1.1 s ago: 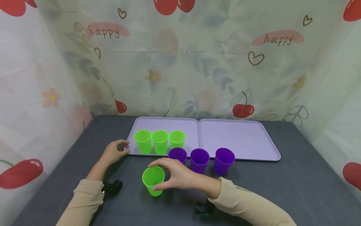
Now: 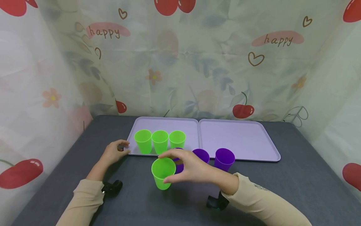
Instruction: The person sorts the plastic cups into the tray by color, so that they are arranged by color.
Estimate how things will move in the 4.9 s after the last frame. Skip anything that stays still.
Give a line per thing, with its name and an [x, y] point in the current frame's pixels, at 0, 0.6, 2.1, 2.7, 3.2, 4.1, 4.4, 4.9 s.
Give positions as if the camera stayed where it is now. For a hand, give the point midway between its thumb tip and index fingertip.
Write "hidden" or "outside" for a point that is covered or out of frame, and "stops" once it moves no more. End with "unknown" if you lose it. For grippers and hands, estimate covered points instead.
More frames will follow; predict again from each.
green plastic cup: [164, 173] [173, 162] [198, 133] [198, 131] [197, 132] [196, 135] [195, 138] [194, 141]
right hand: [162, 167] [173, 156] [198, 128] [199, 125] [197, 126] [194, 128] [194, 130] [192, 135]

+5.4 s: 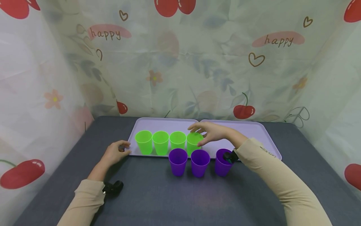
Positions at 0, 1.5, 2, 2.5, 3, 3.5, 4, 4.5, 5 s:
purple plastic cup: [178, 162] [178, 162] [178, 162] [178, 162] [178, 162] [178, 162] [178, 162] [179, 159] [178, 151]
left hand: [132, 147] [133, 147] [133, 147] [133, 146] [149, 137] [178, 154] [181, 155] [182, 153] [181, 146]
right hand: [192, 137] [247, 136] [269, 150] [269, 153] stops

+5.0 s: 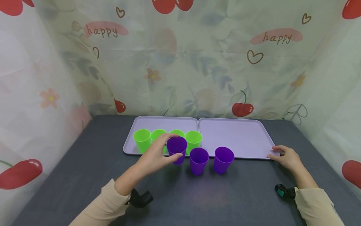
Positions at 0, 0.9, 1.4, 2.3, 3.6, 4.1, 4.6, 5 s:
purple plastic cup: [177, 150] [190, 134] [201, 130] [212, 135] [212, 142] stops
left hand: [180, 144] [193, 132] [203, 128] [213, 131] [214, 137] [213, 134] [206, 141] [200, 151]

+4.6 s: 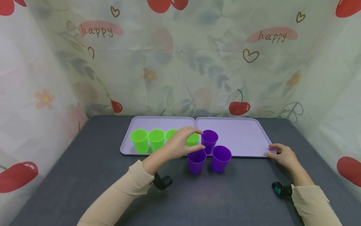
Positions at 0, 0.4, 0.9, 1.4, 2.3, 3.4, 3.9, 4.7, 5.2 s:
purple plastic cup: [196, 161] [196, 161] [196, 161] [196, 160] [196, 160] [197, 152] [201, 141] [211, 124] [224, 124]
left hand: [203, 140] [197, 150] [196, 155] [198, 154] [199, 153] [201, 147] [204, 136] [213, 120] [225, 121]

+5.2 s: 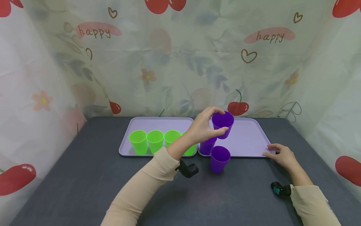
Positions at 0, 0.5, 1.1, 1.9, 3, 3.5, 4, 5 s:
purple plastic cup: [223, 125] [227, 132] [226, 138] stops
left hand: [224, 121] [228, 128] [228, 134] [226, 137] [216, 150] [219, 154] [221, 154] [223, 154]

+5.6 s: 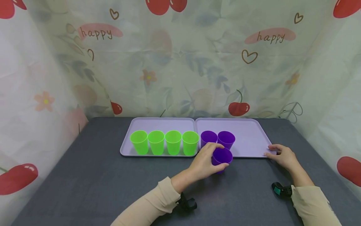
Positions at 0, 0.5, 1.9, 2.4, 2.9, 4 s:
purple plastic cup: [222, 160] [223, 159] [238, 151] [246, 147] [248, 142] [243, 143]
left hand: [224, 154] [225, 153] [238, 149] [246, 144] [248, 139] [243, 138]

